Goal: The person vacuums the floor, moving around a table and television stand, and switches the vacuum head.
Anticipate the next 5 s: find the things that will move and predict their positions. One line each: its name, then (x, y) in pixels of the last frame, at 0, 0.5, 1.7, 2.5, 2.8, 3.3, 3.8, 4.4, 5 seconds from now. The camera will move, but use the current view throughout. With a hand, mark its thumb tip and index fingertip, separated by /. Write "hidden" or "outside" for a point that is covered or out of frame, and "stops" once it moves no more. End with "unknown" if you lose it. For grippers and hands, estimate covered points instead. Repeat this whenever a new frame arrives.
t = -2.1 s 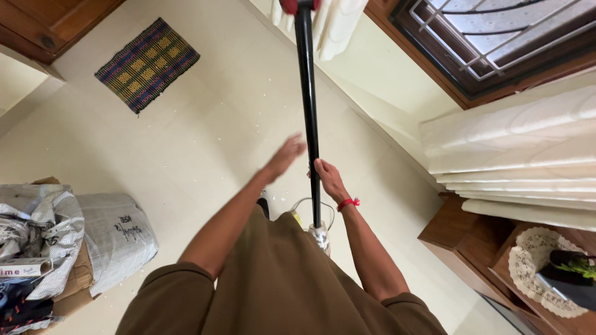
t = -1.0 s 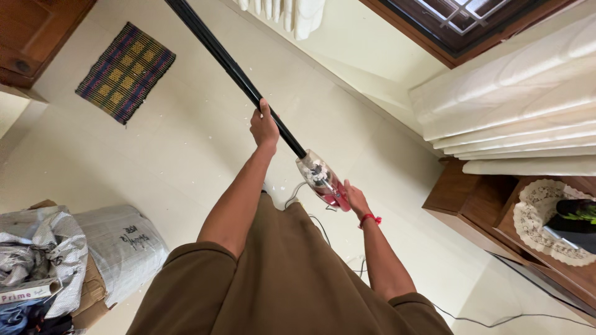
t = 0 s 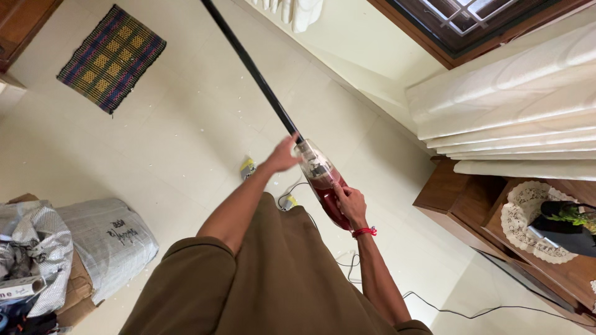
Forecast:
red stick vacuum cleaner with black tube: (298, 140) (314, 167) (315, 189) (298, 149) (288, 133) (272, 113) (295, 130) (339, 171) (358, 190)
left hand: (303, 159)/(296, 129) (301, 203)/(327, 185) (304, 225)/(326, 203) (295, 188)/(315, 164) (288, 170)/(306, 148) (281, 150)/(291, 127) (308, 173)/(311, 140) (355, 208)/(357, 176) (373, 224)/(378, 195)
right hand: (335, 183)/(336, 200) (339, 201)/(337, 217) (335, 214)/(335, 231) (319, 168)/(321, 185) (309, 151)/(311, 167) (291, 127)/(293, 144) (316, 143)/(319, 157) (367, 182)/(371, 195) (391, 204)/(402, 220)

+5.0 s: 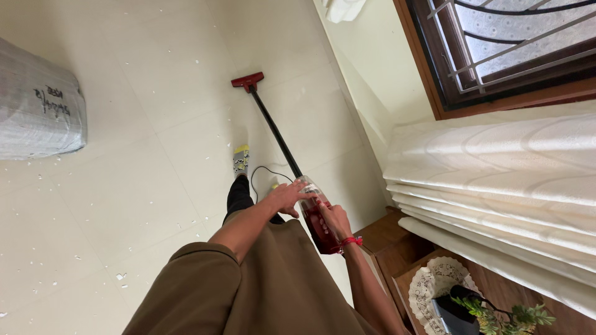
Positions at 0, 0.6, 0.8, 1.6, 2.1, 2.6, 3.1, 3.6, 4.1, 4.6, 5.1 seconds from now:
red stick vacuum cleaner with black tube: (299, 176) (288, 161) (282, 150) (259, 95) (244, 73) (255, 106) (281, 174) (293, 208) (280, 200) (260, 170) (246, 142)
left hand: (295, 218)/(315, 194) (286, 206)/(304, 178) (280, 194)/(298, 166) (260, 141)/(277, 113) (251, 120)/(264, 92) (264, 152)/(275, 123) (290, 213)/(298, 185) (295, 251)/(309, 220) (287, 242)/(297, 210) (271, 211)/(280, 180) (256, 184)/(268, 154)
right hand: (319, 201)/(322, 222) (307, 183)/(307, 199) (301, 171)/(301, 186) (278, 112)/(278, 128) (262, 89)/(263, 105) (274, 121)/(275, 138) (301, 191)/(302, 204) (318, 228)/(316, 240) (305, 218)/(305, 230) (286, 187)/(284, 200) (269, 156)/(272, 172)

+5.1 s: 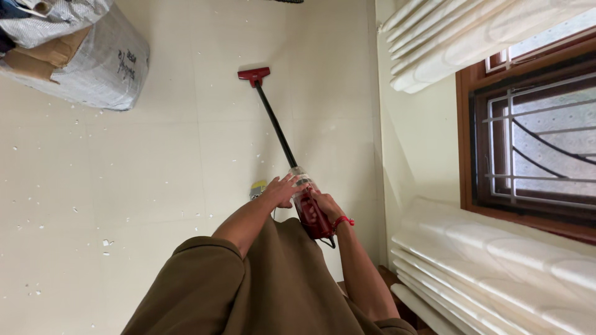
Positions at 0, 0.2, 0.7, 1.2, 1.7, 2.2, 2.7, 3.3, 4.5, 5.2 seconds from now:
red stick vacuum cleaner with black tube: (294, 167) (299, 160) (319, 138) (313, 124) (284, 103) (263, 92) (264, 114) (258, 75) (261, 66) (270, 31)
left hand: (288, 208)/(308, 185) (297, 202)/(313, 177) (321, 179)/(331, 154) (317, 167)/(323, 141) (284, 146)/(296, 122) (258, 136)/(276, 115) (260, 157)/(274, 137) (251, 118)/(270, 99) (251, 108)/(272, 95) (263, 71)/(281, 57)
right hand: (313, 189)/(309, 203) (320, 181)/(316, 196) (339, 155)/(338, 167) (333, 142)/(332, 154) (302, 122)/(300, 137) (277, 112)/(274, 128) (274, 136)/(269, 148) (269, 94)/(263, 106) (270, 84)/(264, 101) (280, 46)/(272, 61)

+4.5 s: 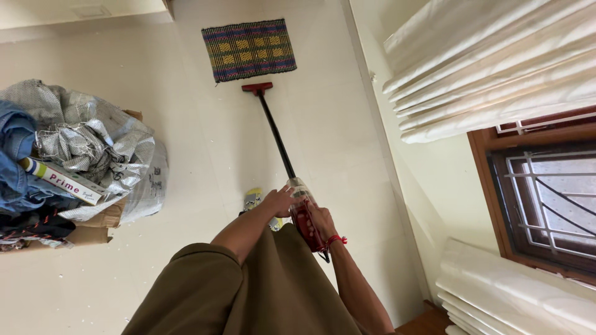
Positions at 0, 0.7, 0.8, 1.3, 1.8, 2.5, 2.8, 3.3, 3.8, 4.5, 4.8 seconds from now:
red stick vacuum cleaner with black tube: (292, 178) (293, 142) (293, 138) (289, 120) (296, 123) (311, 114) (308, 104) (295, 79) (297, 79) (305, 105) (303, 94)
left hand: (289, 215)/(305, 196) (293, 178)/(305, 159) (290, 172)/(304, 154) (283, 156)/(302, 140) (299, 157)/(308, 143) (303, 147)/(319, 131) (300, 138)/(317, 123) (294, 116)/(309, 102) (295, 114)/(311, 103) (303, 142)/(319, 127) (304, 126)/(318, 115)
right hand: (309, 201)/(307, 217) (309, 162)/(304, 176) (308, 156)/(303, 170) (305, 137)/(303, 153) (314, 139)/(311, 157) (329, 128)/(326, 144) (329, 117)/(325, 137) (315, 90)/(309, 106) (315, 91)/(315, 109) (325, 120)/(325, 136) (323, 107)/(323, 125)

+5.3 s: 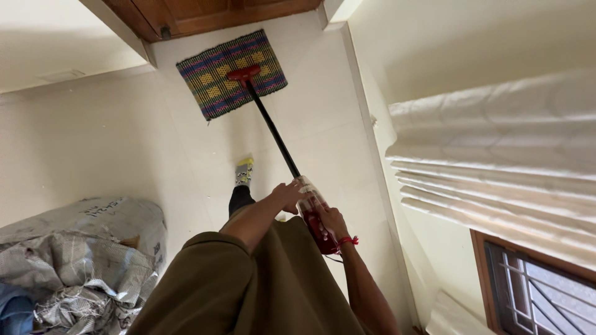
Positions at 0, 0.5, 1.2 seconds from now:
red stick vacuum cleaner with black tube: (298, 177) (272, 143) (294, 186)
left hand: (295, 215)/(313, 195) (274, 194)/(289, 158) (305, 232)/(308, 197)
right hand: (317, 202)/(318, 224) (295, 163)/(294, 180) (317, 205)/(315, 219)

